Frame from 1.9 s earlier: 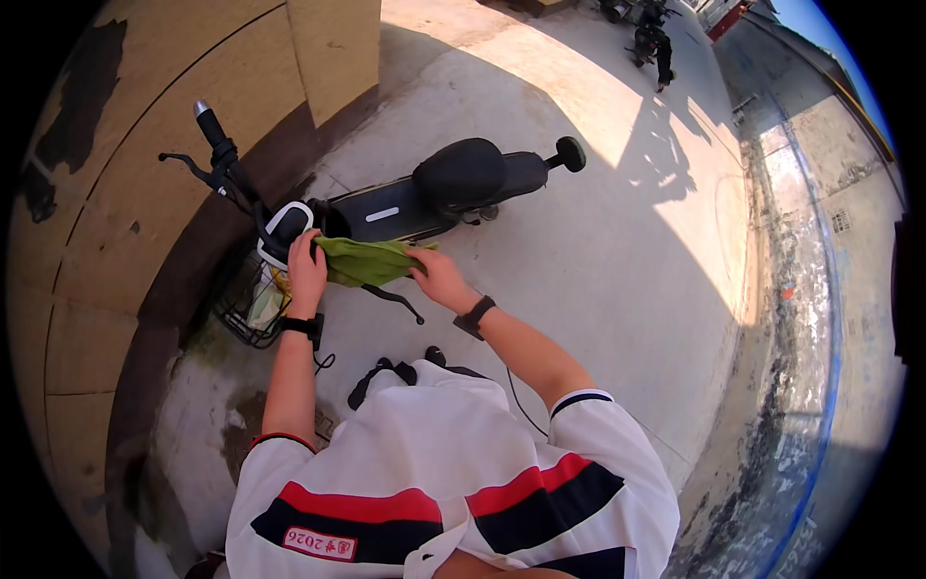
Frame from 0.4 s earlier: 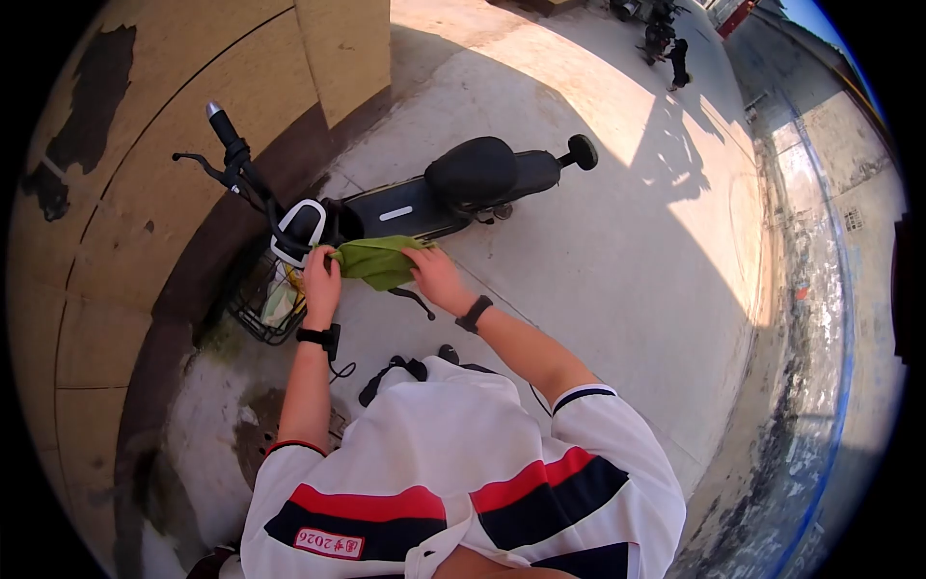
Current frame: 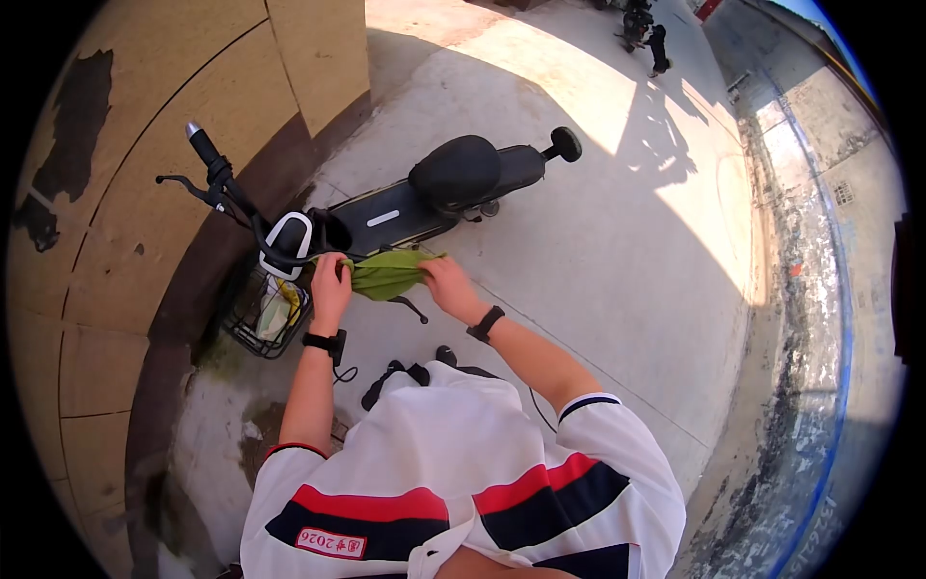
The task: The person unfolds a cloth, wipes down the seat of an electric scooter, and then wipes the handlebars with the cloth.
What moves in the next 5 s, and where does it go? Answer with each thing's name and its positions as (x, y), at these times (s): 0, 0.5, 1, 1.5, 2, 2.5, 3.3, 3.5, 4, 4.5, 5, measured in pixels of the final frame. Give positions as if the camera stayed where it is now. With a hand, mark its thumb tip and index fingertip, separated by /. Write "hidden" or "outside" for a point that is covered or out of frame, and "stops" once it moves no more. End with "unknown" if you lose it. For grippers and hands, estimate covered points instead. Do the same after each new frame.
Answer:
green cloth: (386, 274) (403, 277) (389, 281) (354, 277) (374, 271) (412, 275) (335, 267) (347, 265) (374, 266) (358, 271) (308, 264)
left hand: (344, 267)/(342, 259) (371, 277)/(372, 268) (339, 271)/(336, 267) (288, 279)/(283, 271) (349, 273)/(336, 249) (386, 273)/(385, 257) (300, 266)/(275, 244) (328, 271)/(310, 246) (363, 277)/(354, 254) (317, 270)/(296, 249) (265, 262)/(253, 243)
right hand: (429, 279)/(421, 267) (448, 284)/(438, 272) (437, 281)/(433, 269) (394, 279)/(392, 262) (410, 278)/(410, 260) (447, 280)/(446, 270) (375, 276)/(360, 247) (374, 279)/(360, 249) (405, 279)/(382, 251) (401, 278)/(391, 252) (341, 285)/(332, 254)

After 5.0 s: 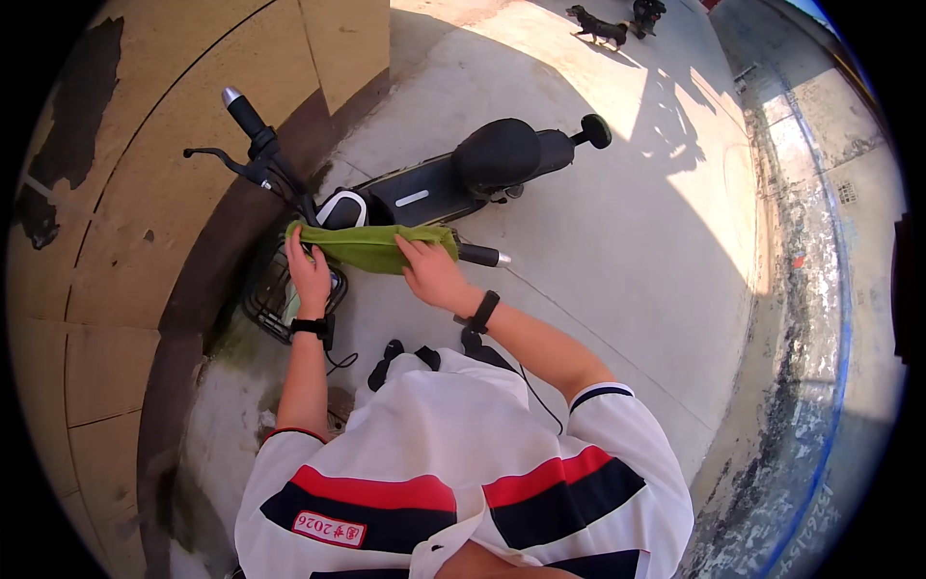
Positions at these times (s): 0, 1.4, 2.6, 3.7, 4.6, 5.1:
green cloth: (369, 248) (386, 245) (370, 248) (442, 251) (469, 257) (471, 259)
left hand: (315, 246)/(301, 225) (353, 253)/(344, 219) (318, 272)/(306, 246) (413, 259)/(416, 230) (445, 259)/(444, 235) (445, 258)/(445, 233)
right hand: (409, 270)/(400, 237) (420, 272)/(401, 247) (412, 262)/(401, 228) (486, 261)/(472, 233) (496, 261)/(489, 238) (498, 260)/(496, 239)

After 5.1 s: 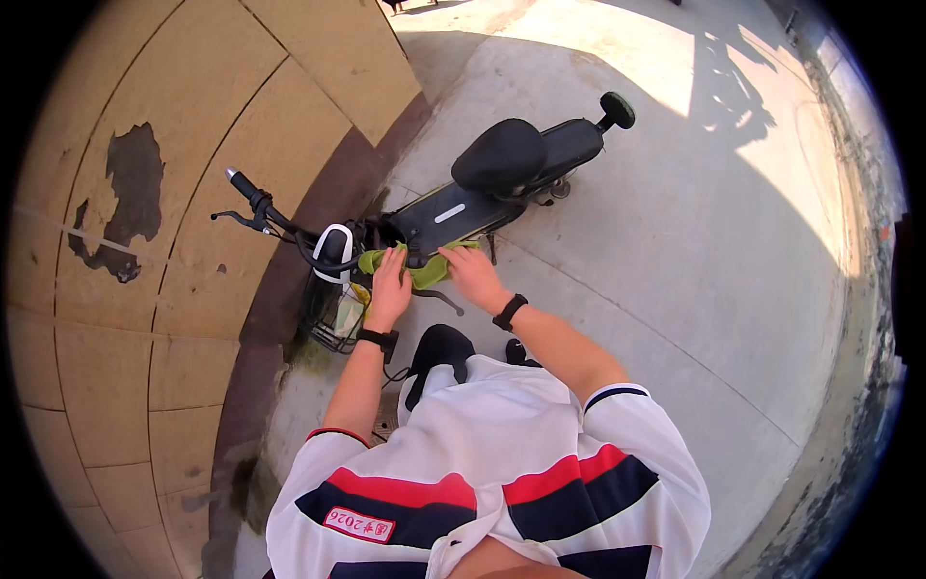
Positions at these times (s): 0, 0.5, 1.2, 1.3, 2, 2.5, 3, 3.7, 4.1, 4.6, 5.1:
green cloth: (425, 271) (424, 271) (393, 302) (414, 314) (426, 345) (368, 291) (368, 264) (407, 266) (395, 266) (414, 267) (379, 267)
left hand: (405, 272)/(404, 249) (405, 273)/(404, 250) (394, 327)/(391, 324) (411, 342)/(406, 339) (423, 379)/(423, 373) (359, 314)/(357, 313) (344, 261)/(344, 251) (382, 262)/(381, 248) (361, 256)/(359, 252) (378, 248)/(376, 242) (332, 255)/(329, 252)
right hand: (452, 269)/(441, 249) (449, 266)/(438, 252) (415, 302)/(403, 293) (418, 311)/(406, 302) (406, 319)/(397, 315) (377, 286)/(370, 259) (388, 276)/(393, 246) (433, 270)/(432, 253) (428, 275)/(423, 252) (451, 282)/(451, 251) (411, 277)/(407, 247)

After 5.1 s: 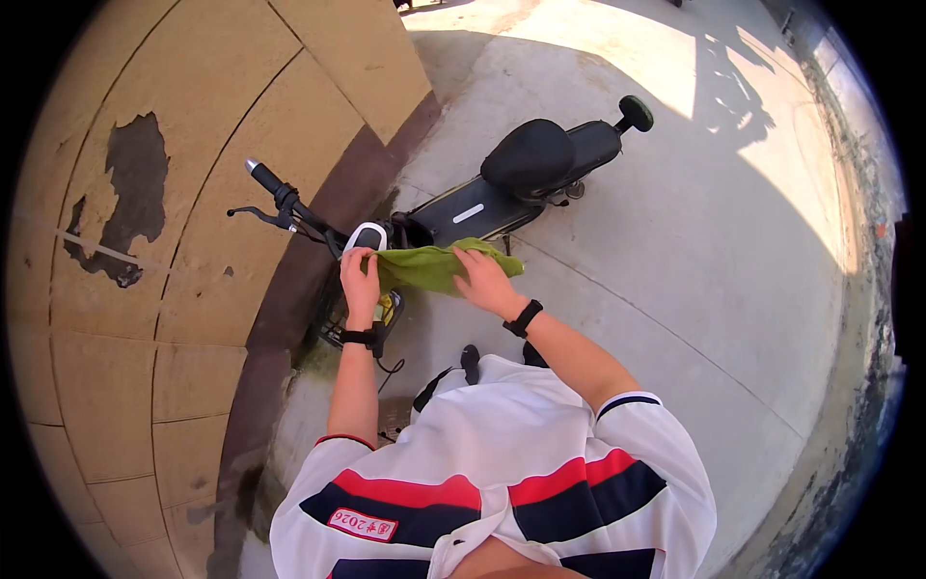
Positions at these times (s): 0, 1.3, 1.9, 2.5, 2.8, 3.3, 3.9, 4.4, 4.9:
green cloth: (425, 268) (466, 270) (443, 267) (454, 266) (454, 266) (453, 265) (477, 265) (485, 268) (440, 268)
left hand: (371, 255)/(369, 252) (438, 261)/(435, 253) (420, 264)/(413, 251) (447, 273)/(432, 252) (448, 273)/(436, 248) (447, 270)/(434, 248) (470, 278)/(473, 250) (461, 269)/(463, 247) (403, 267)/(401, 258)
right hand: (459, 279)/(455, 246) (498, 282)/(489, 251) (464, 278)/(455, 245) (470, 278)/(477, 254) (474, 278)/(475, 253) (473, 277)/(472, 249) (496, 276)/(490, 253) (517, 272)/(515, 258) (486, 274)/(477, 257)

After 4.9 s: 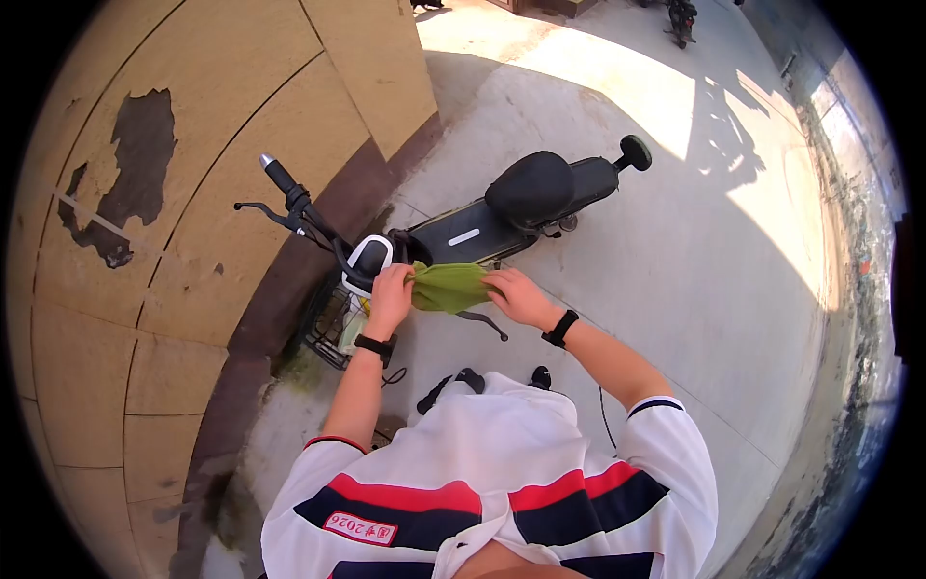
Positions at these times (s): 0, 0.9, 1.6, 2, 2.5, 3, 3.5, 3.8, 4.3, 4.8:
green cloth: (449, 287) (474, 288) (392, 285) (401, 282) (415, 283) (418, 282) (429, 282) (452, 283) (480, 291) (448, 302)
left hand: (411, 282)/(410, 273) (450, 283)/(454, 269) (345, 266)/(340, 256) (376, 270)/(368, 248) (398, 287)/(396, 263) (397, 287)/(398, 267) (410, 288)/(407, 263) (426, 283)/(430, 262) (440, 273)/(442, 250) (403, 314)/(391, 310)
right hand: (492, 296)/(486, 279) (514, 293)/(509, 278) (441, 287)/(434, 274) (423, 295)/(427, 268) (425, 298)/(428, 266) (439, 296)/(432, 280) (448, 292)/(440, 275) (485, 289)/(481, 280) (538, 295)/(536, 283) (513, 286)/(511, 274)

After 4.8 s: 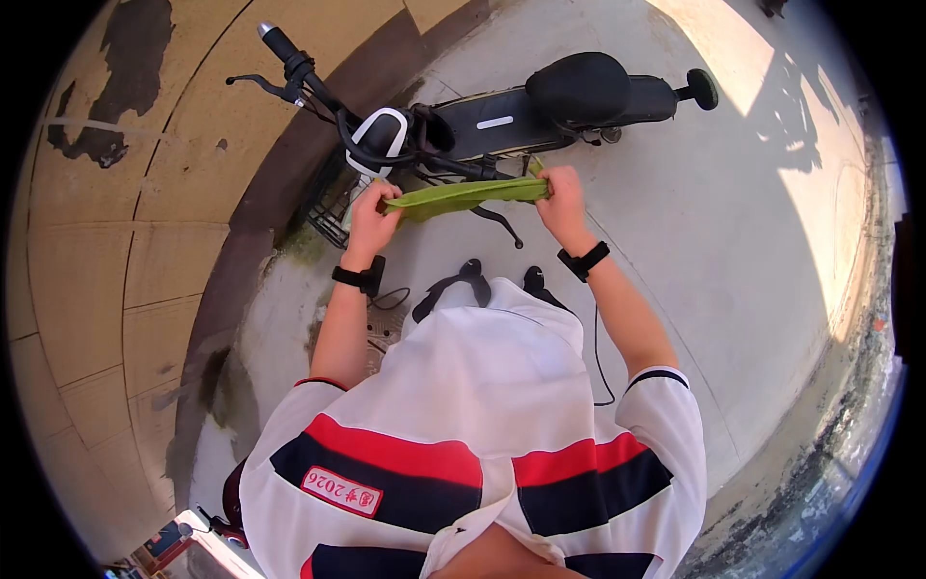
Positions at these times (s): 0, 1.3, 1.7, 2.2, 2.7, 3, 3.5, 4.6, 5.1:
green cloth: (460, 195) (492, 197) (493, 205) (481, 204) (491, 203) (454, 176) (480, 182) (508, 189) (493, 182)
left hand: (406, 202)/(392, 197) (454, 165)/(457, 150) (463, 194)/(470, 184) (430, 185)/(435, 173) (464, 182)/(462, 147) (413, 170)/(383, 138) (461, 180)/(443, 146) (490, 195)/(488, 162) (478, 194)/(481, 161)
right hand: (540, 192)/(541, 177) (551, 218)/(559, 204) (535, 194)/(542, 179) (534, 209)/(531, 201) (534, 217)/(534, 195) (507, 195)/(515, 166) (508, 197)/(514, 168) (535, 213)/(539, 181) (508, 208)/(515, 173)

